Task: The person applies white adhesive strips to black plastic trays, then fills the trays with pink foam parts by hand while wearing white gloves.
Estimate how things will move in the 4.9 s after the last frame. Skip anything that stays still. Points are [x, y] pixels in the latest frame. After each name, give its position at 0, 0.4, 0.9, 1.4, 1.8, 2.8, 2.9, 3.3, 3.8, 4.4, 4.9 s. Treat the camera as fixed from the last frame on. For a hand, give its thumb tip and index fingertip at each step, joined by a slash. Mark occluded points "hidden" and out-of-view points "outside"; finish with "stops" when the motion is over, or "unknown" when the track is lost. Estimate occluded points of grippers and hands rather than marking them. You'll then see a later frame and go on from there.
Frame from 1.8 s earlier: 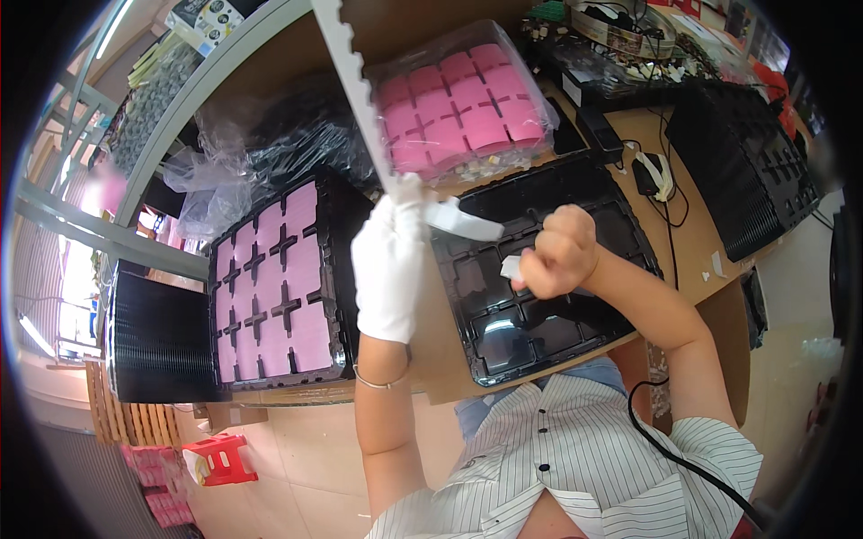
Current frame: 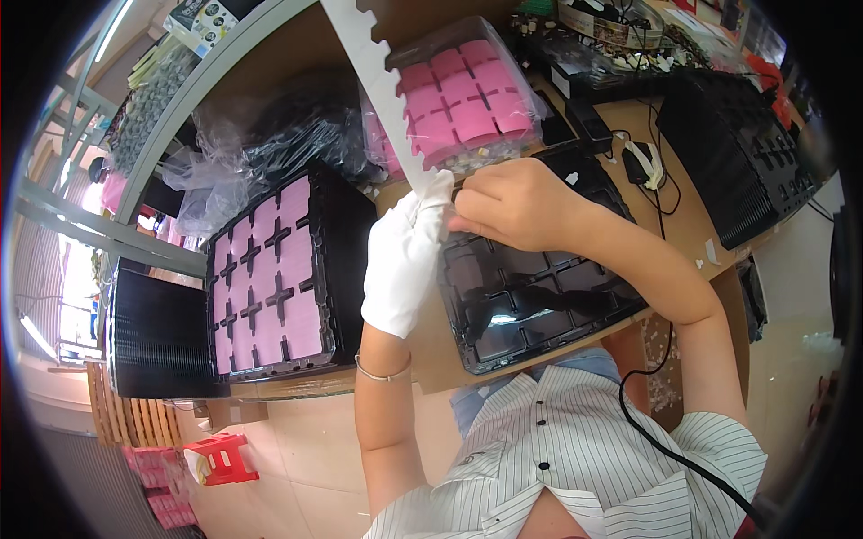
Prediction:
long white notched adhesive strip: [387, 101] [379, 102] [376, 100] [387, 123] [380, 124] [335, 106] [337, 109] [399, 134] [412, 127] [401, 119] [417, 114]
small white adhesive tab: hidden hidden [450, 209] [488, 319] [496, 331] [496, 331] [496, 331] [495, 336] hidden hidden hidden
left hand: [438, 188]/[444, 185] [436, 189]/[443, 191] [428, 182]/[432, 164] [407, 175]/[422, 178] [412, 180]/[422, 174] [428, 182]/[431, 171] [430, 184]/[434, 173] [445, 182]/[452, 174] [466, 200]/[467, 186] [503, 218]/[498, 219] [484, 221]/[490, 232]
right hand: [456, 222]/[474, 210] [453, 212]/[472, 206] [463, 222]/[467, 210] [492, 340]/[495, 330] [497, 291]/[497, 281] [622, 285]/[631, 274] [621, 276]/[631, 261] [494, 339]/[489, 329] [502, 248]/[502, 244] [527, 248]/[518, 244] [522, 287]/[515, 278]

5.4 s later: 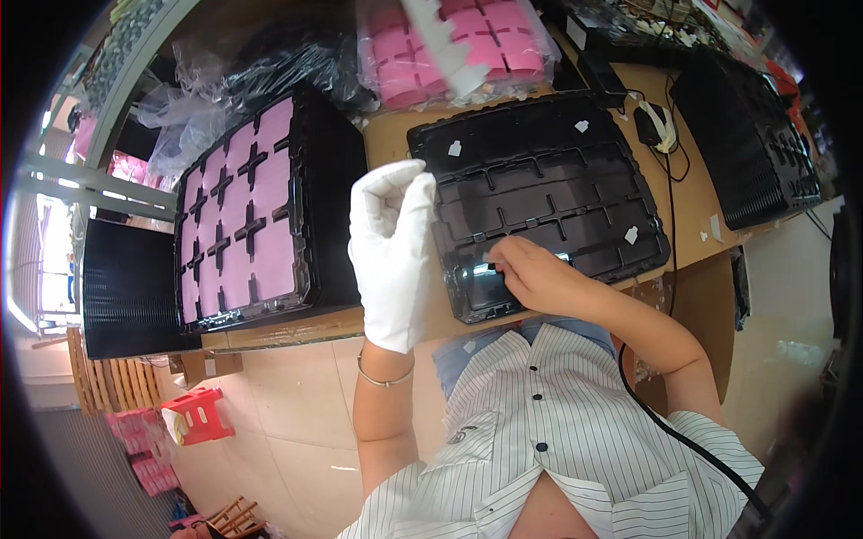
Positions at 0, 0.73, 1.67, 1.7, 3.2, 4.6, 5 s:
small white adhesive tab: [631, 234] [631, 234] [631, 234] [631, 234] [649, 196] hidden hidden
left hand: [427, 184]/[415, 170] [420, 278]/[417, 267] [466, 290]/[462, 277] [462, 287]/[459, 276] [451, 284]/[456, 274] [454, 293]/[462, 278] [453, 293]/[463, 277]
right hand: [504, 268]/[495, 256] [519, 285]/[494, 267] [720, 291]/[728, 284] [710, 274]/[717, 265] [656, 190]/[654, 190] [585, 133]/[587, 128] [585, 128]/[592, 131]

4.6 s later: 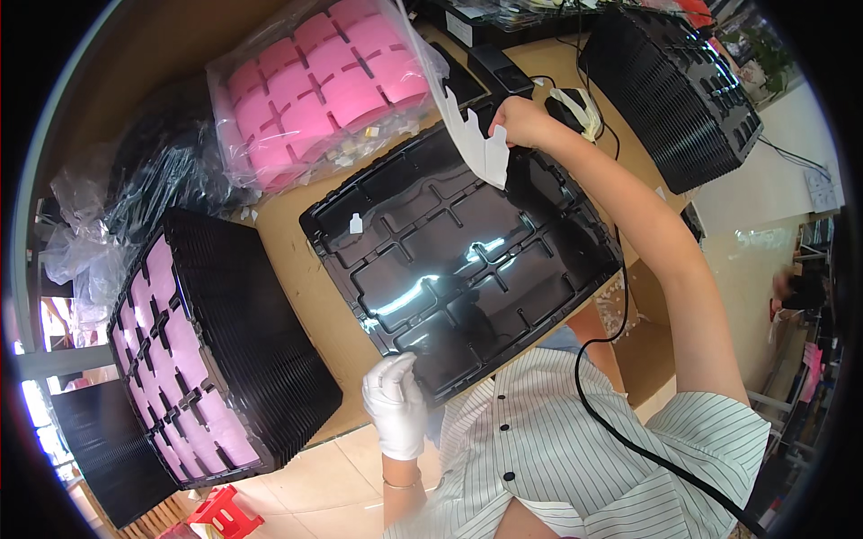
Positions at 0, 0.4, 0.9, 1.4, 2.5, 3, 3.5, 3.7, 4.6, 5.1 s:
pink foam sheet: [324, 92] [324, 92] [324, 92] [324, 92] [324, 92] [324, 92] [324, 92] [324, 92] [324, 92] [308, 77]
left hand: [406, 372]/[409, 360] [406, 373]/[410, 359] [407, 371]/[412, 357] [410, 373]/[416, 356] [412, 378]/[417, 355] [412, 375]/[418, 353] [408, 366]/[408, 349] [398, 334]/[393, 318] [415, 160]/[415, 147] [411, 158]/[412, 141]
right hand: [493, 140]/[494, 134] [492, 136]/[500, 136] [487, 127]/[488, 130] [358, 189]/[369, 191] [366, 210]/[375, 202] [368, 244]/[372, 237] [678, 272]/[683, 268] [674, 213]/[679, 208] [360, 105]/[370, 95] [366, 112]/[364, 103]

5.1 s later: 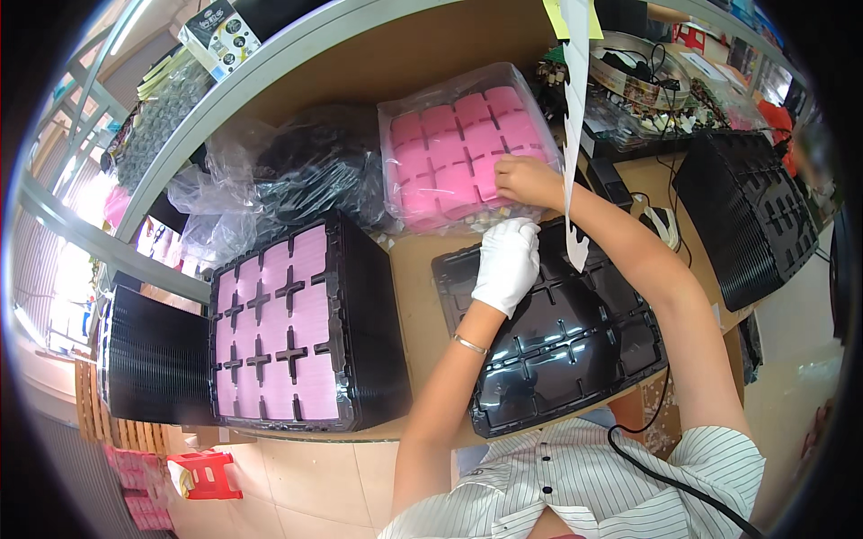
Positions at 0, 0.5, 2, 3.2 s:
black plastic tray: [560, 327] [560, 327] [560, 327] [546, 314]
pink foam sheet: [464, 151] [464, 153] [557, 321] [553, 316]
left hand: [530, 241]/[533, 228] [527, 220]/[509, 188] [493, 389]/[456, 363] [475, 295]/[468, 282]
right hand: [501, 194]/[501, 185] [507, 134]/[509, 132] [637, 356]/[629, 342] [598, 251]/[594, 241]

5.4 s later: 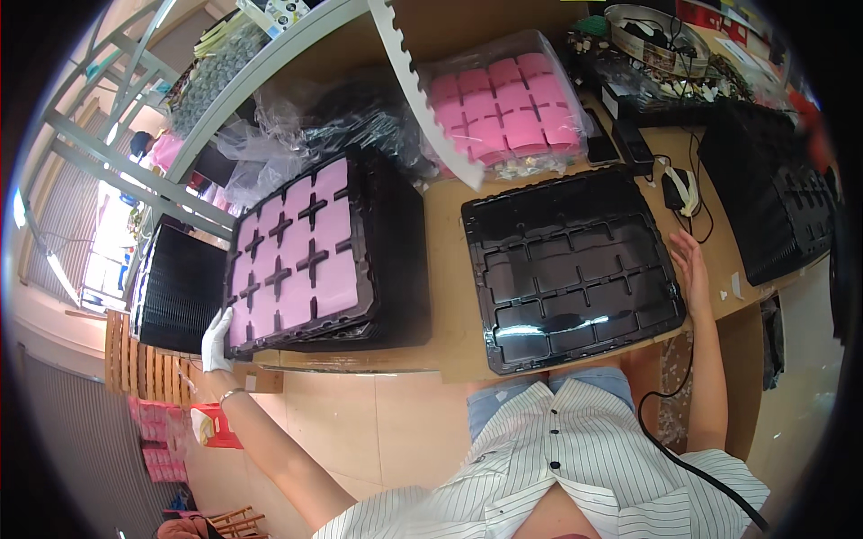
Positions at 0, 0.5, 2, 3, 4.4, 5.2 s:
long white notched adhesive strip: [414, 94] [414, 94] [430, 129] [377, 129] [436, 132] [431, 153]
small white adhesive tab: hidden hidden [520, 269] [497, 226] stops
small white adhesive tab: hidden hidden hidden [549, 205] [613, 198] [613, 198]
small white adhesive tab: hidden hidden hidden hidden [498, 257] [509, 329]
left hand: [227, 308]/[227, 303] [245, 295]/[240, 294] [506, 237]/[512, 228] [448, 226]/[457, 230] [487, 229]/[493, 228] [457, 206]/[466, 206]
right hand: [697, 245]/[678, 228] [712, 235]/[691, 217] [523, 282]/[541, 275] [544, 203]/[562, 204] [498, 276]/[521, 268] [511, 328]/[521, 321]

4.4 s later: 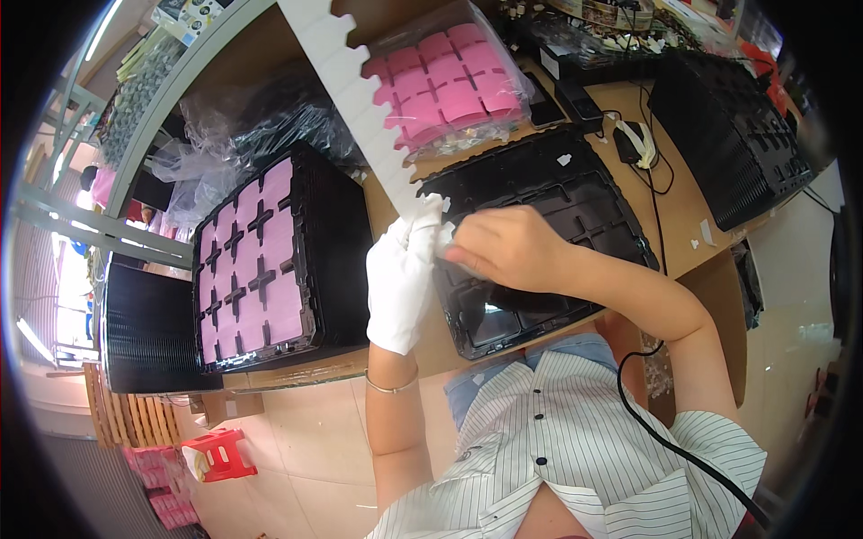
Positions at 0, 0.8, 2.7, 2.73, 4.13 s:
long white notched adhesive strip: [364, 115] [362, 137] [574, 104] [574, 104] [442, 47]
small white adhesive tab: [446, 237] [473, 312] [487, 319] stops
left hand: [429, 208]/[436, 207] [393, 188]/[404, 188] [497, 351]/[486, 327] [496, 350]/[486, 328] [509, 118]/[468, 115]
right hand: [450, 258]/[473, 246] [474, 311]/[485, 301] [494, 290]/[505, 290] [504, 287]/[515, 290] [612, 213]/[610, 201]

